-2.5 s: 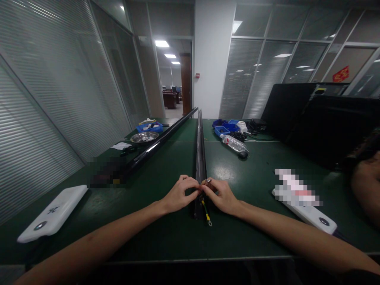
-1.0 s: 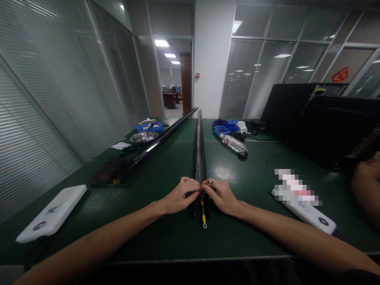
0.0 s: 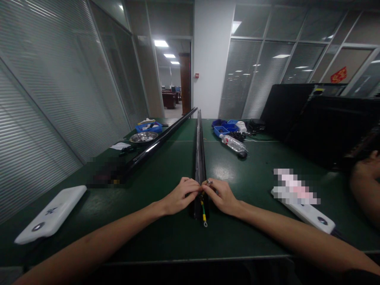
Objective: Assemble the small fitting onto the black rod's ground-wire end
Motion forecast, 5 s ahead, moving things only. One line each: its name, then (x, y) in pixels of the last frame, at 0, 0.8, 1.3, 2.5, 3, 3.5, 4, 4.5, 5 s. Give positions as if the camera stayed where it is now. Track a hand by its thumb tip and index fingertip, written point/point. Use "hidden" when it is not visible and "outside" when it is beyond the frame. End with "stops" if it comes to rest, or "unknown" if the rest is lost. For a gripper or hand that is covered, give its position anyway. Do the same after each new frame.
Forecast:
left hand: (191, 195)/(196, 200) (196, 196)/(198, 197) (198, 194)/(198, 195) (196, 190)/(198, 184) (196, 190)/(198, 188) (196, 190)/(198, 188) (197, 190)/(199, 188) (196, 190)/(199, 188) (197, 191)/(198, 191)
right hand: (198, 191)/(196, 195) (197, 190)/(195, 194) (201, 178)/(197, 185) (199, 171)/(194, 173) (200, 170)/(193, 174) (200, 170)/(193, 174) (200, 170)/(194, 174) stops

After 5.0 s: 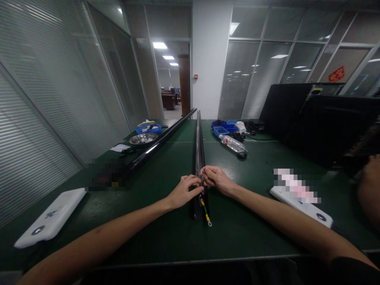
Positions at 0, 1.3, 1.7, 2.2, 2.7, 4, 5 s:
right hand: (198, 172)/(194, 178) (198, 172)/(194, 179) (198, 172)/(193, 178) (200, 174)/(195, 180) (200, 176)/(195, 181) (196, 181)/(196, 188) (198, 182)/(196, 190)

